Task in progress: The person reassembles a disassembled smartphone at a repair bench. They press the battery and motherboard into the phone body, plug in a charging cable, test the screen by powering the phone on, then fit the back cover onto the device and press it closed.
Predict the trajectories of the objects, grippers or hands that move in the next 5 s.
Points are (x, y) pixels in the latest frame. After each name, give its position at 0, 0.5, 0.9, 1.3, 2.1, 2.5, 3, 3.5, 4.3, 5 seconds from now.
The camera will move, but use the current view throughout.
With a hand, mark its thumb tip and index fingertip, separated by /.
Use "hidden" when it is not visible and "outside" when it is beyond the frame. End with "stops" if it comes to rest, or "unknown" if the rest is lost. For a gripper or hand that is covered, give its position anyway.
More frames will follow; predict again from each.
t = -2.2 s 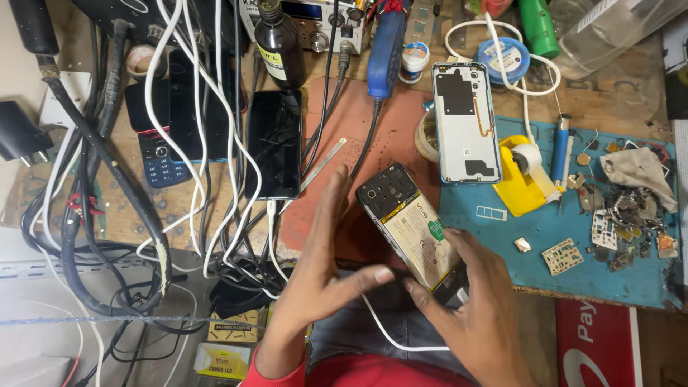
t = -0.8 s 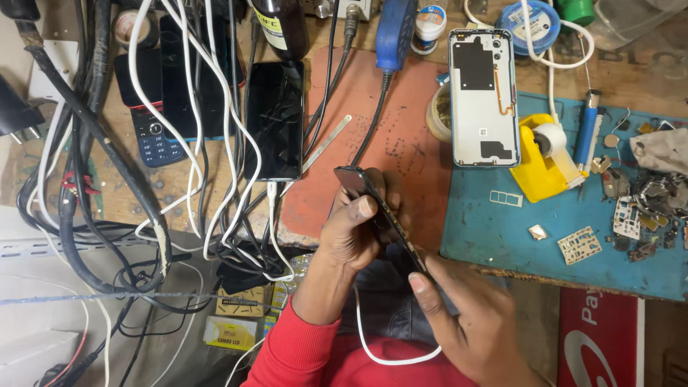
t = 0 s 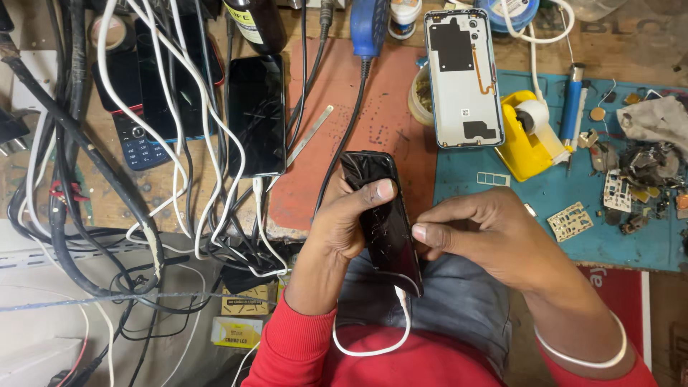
smartphone with cracked black screen: (383, 223) (383, 222) (386, 218) (386, 220) (370, 216) stops
white charging cable: (371, 354) (348, 353) stops
left hand: (389, 186)/(383, 171) (390, 188)/(384, 168) (398, 181)/(390, 168) (405, 182)/(399, 173) (392, 177)/(386, 171) stops
right hand: (425, 235)/(417, 232) (424, 231)/(416, 231) (430, 225)/(423, 225) (425, 223)/(418, 227) (413, 218)/(406, 221) stops

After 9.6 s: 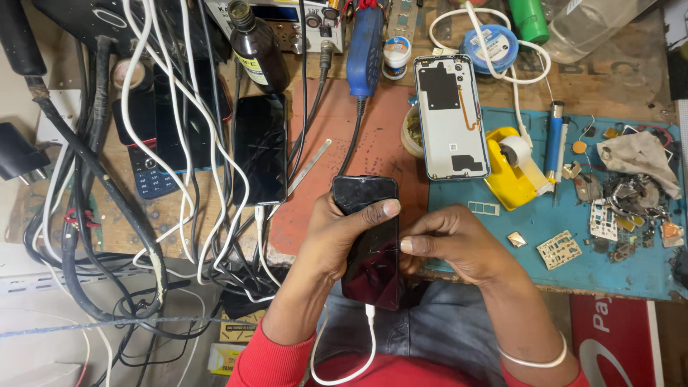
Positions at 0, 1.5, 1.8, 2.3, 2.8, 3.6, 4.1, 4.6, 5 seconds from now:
smartphone with cracked black screen: (368, 242) (369, 242) (365, 242) (338, 241) (348, 206) (343, 206) (347, 208) (349, 205) (352, 204)
white charging cable: (345, 379) (345, 379) (365, 379) (380, 368) (391, 331) (405, 316) hidden hidden hidden
left hand: (390, 206)/(385, 199) (390, 208)/(387, 201) (366, 205)/(369, 196) (258, 202)/(343, 151) (280, 189)/(353, 150) (280, 197)/(345, 153) (282, 196)/(350, 153) (286, 191)/(354, 153) (287, 187)/(356, 152)
right hand: (409, 244)/(404, 248) (409, 246)/(405, 250) (407, 252)/(396, 255) (406, 280)/(400, 255) (404, 282)/(413, 260) (399, 283)/(412, 262) (362, 325)/(356, 313) (483, 221)/(486, 210) (486, 171)/(507, 160)

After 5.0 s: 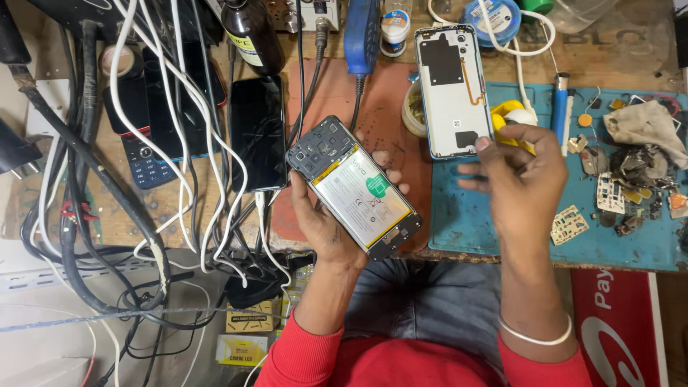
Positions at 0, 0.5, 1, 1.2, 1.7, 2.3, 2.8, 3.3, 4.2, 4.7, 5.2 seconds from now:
smartphone with cracked black screen: (354, 187) (346, 203) (349, 192) (349, 192) (348, 193) (354, 196) (370, 192) (382, 205) (386, 217) (383, 215) (373, 218)
blue phone back cover: (454, 91) (358, 179) (352, 184) (351, 184) (349, 187) (355, 188) (369, 186) (380, 198) (383, 213) (381, 210) (371, 215)
left hand: (287, 172)/(357, 134) (299, 182)/(356, 149) (297, 177)/(357, 139) (295, 179)/(350, 139) (297, 179)/(343, 135) (295, 177)/(338, 140) (315, 183)/(343, 151) (335, 215)/(370, 168) (353, 216)/(371, 202) (376, 233)/(357, 193) (360, 228)/(356, 210)
right hand: (490, 148)/(511, 137) (404, 237)/(417, 210) (374, 243)/(386, 193) (376, 239)/(384, 198) (374, 250)/(375, 216) (414, 237)/(417, 216) (426, 220)/(437, 201) (402, 217)/(417, 186) (398, 224)/(407, 199) (410, 221)/(410, 195) (406, 228)/(397, 201)

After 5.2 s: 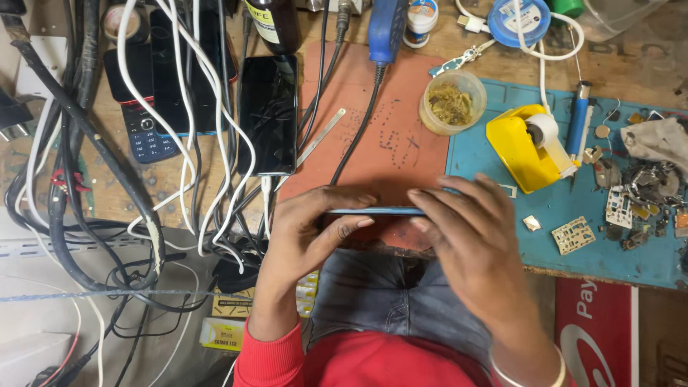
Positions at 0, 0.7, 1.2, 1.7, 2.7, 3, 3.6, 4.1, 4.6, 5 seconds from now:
smartphone with cracked black screen: (382, 213) (414, 211) (403, 212) (491, 247) (394, 214) (409, 208) (418, 207) (405, 205) (410, 199) (394, 198)
blue phone back cover: (382, 210) (414, 208) (403, 209) (491, 242) (394, 211) (409, 206) (418, 205) (405, 202) (410, 197) (394, 193)
left hand: (367, 221)/(364, 203) (397, 216)/(398, 189) (435, 226)/(439, 202) (445, 245)/(448, 219) (372, 223)/(365, 204) (390, 223)/(385, 197) (396, 218)/(395, 196) (434, 217)/(442, 187) (432, 207)/(443, 187) (421, 224)/(322, 168)
right hand: (414, 226)/(408, 197) (470, 221)/(475, 197) (479, 224)/(481, 202) (523, 246)/(522, 215) (424, 225)/(429, 200) (434, 218)/(436, 191) (458, 214)/(465, 189) (460, 214)/(459, 188) (460, 211)/(458, 186) (464, 219)/(478, 200)

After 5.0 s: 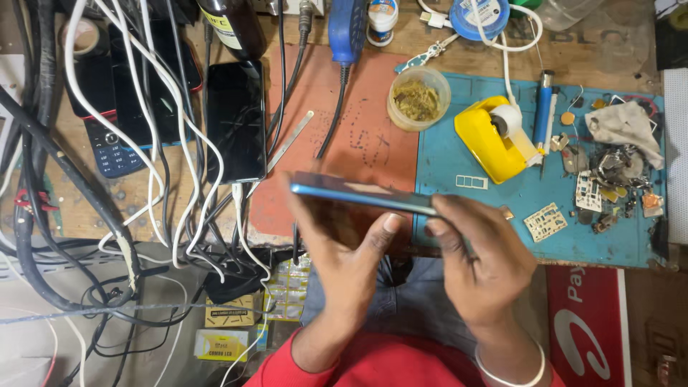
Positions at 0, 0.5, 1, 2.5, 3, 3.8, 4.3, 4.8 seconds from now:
smartphone with cracked black screen: (365, 198) (320, 200) (353, 212) (379, 211) (379, 213) (373, 208) (370, 212) (380, 218)
blue phone back cover: (365, 192) (320, 194) (353, 205) (379, 204) (379, 205) (373, 202) (370, 205) (380, 210)
SIM card tray: (471, 182) (471, 182) (468, 183) (473, 260) (479, 257) (456, 237) (456, 240) hidden
left hand: (392, 221)/(294, 172) (345, 206)/(346, 159) (302, 208)/(379, 174) (339, 198)/(413, 184) (337, 198)/(410, 187) (347, 197)/(401, 186) (365, 203)/(400, 187) (365, 208)/(416, 202)
right hand: (437, 214)/(448, 194) (463, 187)/(488, 179) (459, 192)/(491, 179) (461, 269)/(498, 281) (466, 268)/(490, 270) (468, 242)/(483, 236) (462, 247)/(474, 237) (435, 256)/(463, 248)

